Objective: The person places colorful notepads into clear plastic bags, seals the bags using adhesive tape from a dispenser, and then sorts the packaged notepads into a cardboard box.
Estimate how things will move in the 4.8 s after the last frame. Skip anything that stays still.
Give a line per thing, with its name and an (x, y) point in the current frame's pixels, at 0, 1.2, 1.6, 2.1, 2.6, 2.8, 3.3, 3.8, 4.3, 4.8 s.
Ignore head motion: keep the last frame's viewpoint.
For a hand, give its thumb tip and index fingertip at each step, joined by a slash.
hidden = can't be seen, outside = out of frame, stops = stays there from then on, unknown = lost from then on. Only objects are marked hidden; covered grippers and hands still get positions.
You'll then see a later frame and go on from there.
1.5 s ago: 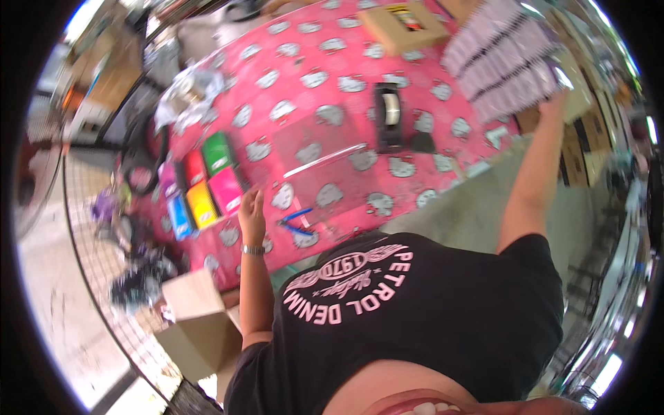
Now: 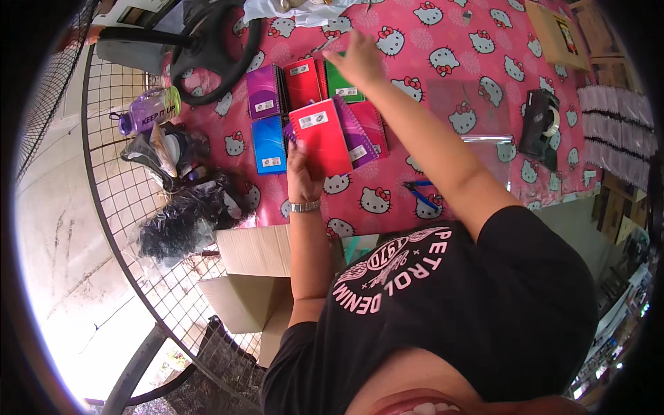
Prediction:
stack of colorful spiral notepads: (327, 137) (356, 207) (348, 201) (342, 197) (345, 189) (347, 192) (363, 213) (407, 226) (474, 161) (464, 160)
left hand: (291, 141)/(307, 126) (336, 207)/(340, 196) (331, 201)/(336, 191) (324, 199)/(329, 190) (330, 192)/(325, 184) (326, 194)/(332, 183) (363, 217)/(358, 202) (354, 205)/(381, 188) (468, 182)/(461, 140) (463, 176)/(456, 140)
right hand: (326, 55)/(350, 36) (349, 118)/(332, 102) (311, 130)/(285, 112) (319, 128)/(302, 112) (323, 134)/(305, 121) (323, 153)/(299, 142) (269, 141)/(252, 141) (370, 224)/(340, 222) (478, 178)/(514, 132) (467, 170)/(480, 143)

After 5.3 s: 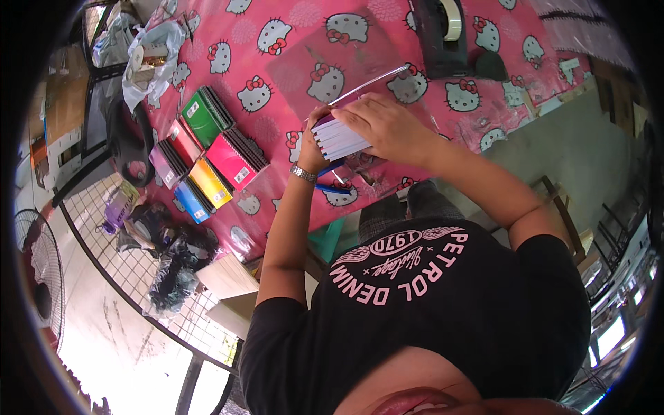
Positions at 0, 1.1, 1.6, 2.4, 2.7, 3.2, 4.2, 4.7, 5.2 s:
stack of colorful spiral notepads: (340, 137) (350, 88) (350, 86) (350, 86) (341, 92) (352, 88) (341, 96) (343, 94) (358, 81)
clear plastic wrapping sheet: (334, 60) (334, 60) (334, 60) (334, 60) (334, 60) (319, 68) (349, 67) (328, 82) (358, 78)
left hand: (350, 147)/(331, 110) (325, 92)/(323, 92) (325, 172)/(318, 162) (344, 127)/(331, 108) (388, 130)/(368, 98) (387, 131)/(370, 98) (318, 81)/(311, 67) (308, 106)/(305, 89) (340, 93)/(330, 81)
right hand: (362, 149)/(341, 113) (385, 78)/(393, 68) (364, 154)/(361, 150) (400, 68)/(396, 61) (344, 80)/(333, 60) (324, 39)/(320, 35) (355, 91)/(351, 90) (348, 90)/(341, 85) (393, 58)/(389, 50)

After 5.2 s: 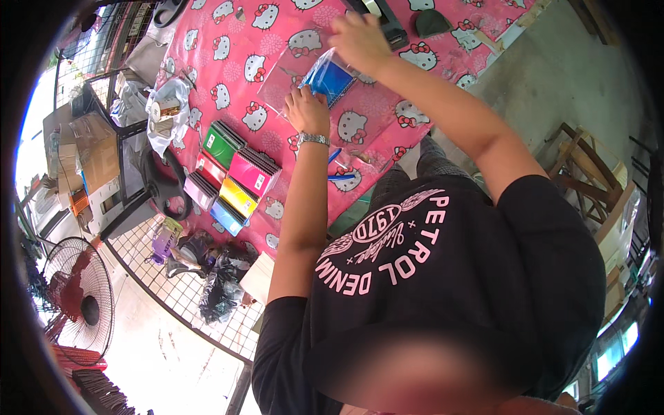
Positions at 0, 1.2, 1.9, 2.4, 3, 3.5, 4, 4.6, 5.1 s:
stack of colorful spiral notepads: (328, 81) (321, 83) (319, 89) (314, 97) (346, 116) (345, 115) (347, 118) (348, 113) (349, 111)
clear plastic wrapping sheet: (328, 79) (320, 76) (305, 90) (308, 100) (343, 119) (344, 112) (349, 120) stops
left hand: (317, 95)/(307, 89) (332, 103)/(309, 85) (334, 108)/(314, 91) (292, 87)/(287, 95) (302, 122)/(301, 117) (326, 115)/(333, 100) (331, 136)/(336, 115) (339, 124)/(332, 119) (335, 122)/(328, 102)
right hand: (340, 52)/(335, 47) (405, 52)/(400, 51) (330, 87)/(332, 73) (327, 96)/(325, 113) (367, 92)/(366, 80) (355, 106)/(342, 96) (366, 124)/(358, 113) (353, 82)/(357, 76) (401, 62)/(401, 66)

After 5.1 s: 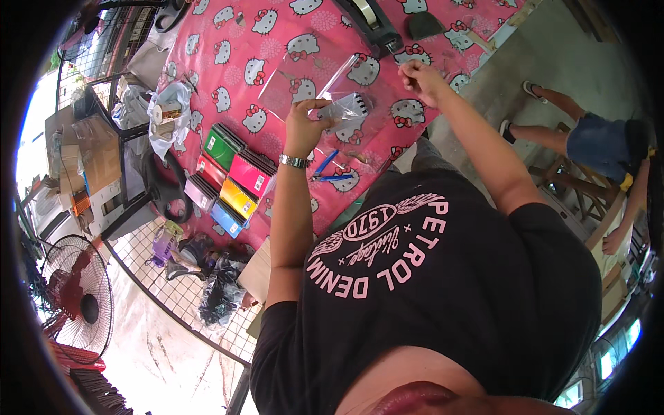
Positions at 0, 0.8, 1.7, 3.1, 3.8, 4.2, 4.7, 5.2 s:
stack of colorful spiral notepads: (345, 112) (336, 118) (341, 121) (339, 118) (343, 116) (344, 116) (346, 116) (374, 86)
clear plastic wrapping sheet: (343, 112) (336, 118) (336, 111) (336, 116) (341, 116) (342, 115) (346, 114) (373, 86)
left hand: (332, 122)/(325, 104) (329, 135)/(327, 130) (298, 132)/(298, 121) (339, 131)/(334, 125) (337, 124)/(325, 107) (337, 123)/(326, 111) (336, 126)/(327, 110) (351, 97)/(315, 66)
right hand: (396, 64)/(396, 68) (340, 127)/(318, 99) (359, 90)/(351, 80) (352, 123)/(356, 118) (388, 37)/(391, 41) (345, 91)/(348, 90) (340, 104)/(361, 94) (386, 91)/(379, 56)

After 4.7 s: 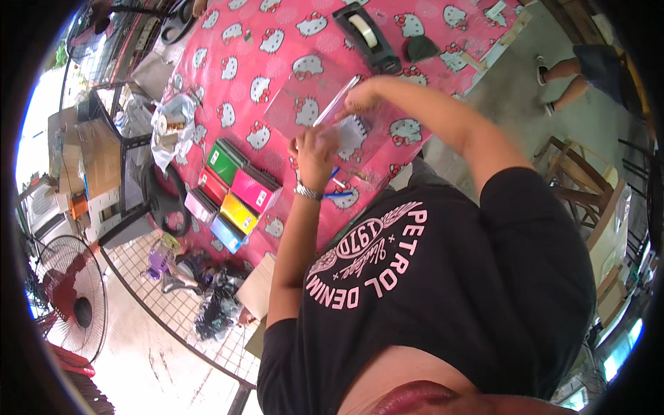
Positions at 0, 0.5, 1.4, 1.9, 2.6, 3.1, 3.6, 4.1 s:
stack of colorful spiral notepads: (345, 136) (372, 107) hidden hidden hidden hidden hidden hidden
clear plastic wrapping sheet: (345, 135) (372, 107) hidden hidden hidden hidden hidden hidden
bunch of purple, red and green notepads: hidden hidden hidden hidden hidden (209, 214) (263, 237) (278, 238)
left hand: (336, 146)/(327, 131) (352, 117)/(319, 88) (338, 142)/(331, 129) (266, 350)/(244, 343) (205, 210)/(202, 213) (198, 220)/(200, 209) (260, 247)/(258, 238) (272, 245)/(269, 240)
right hand: (339, 125)/(359, 115) (383, 112)/(377, 78) unknown

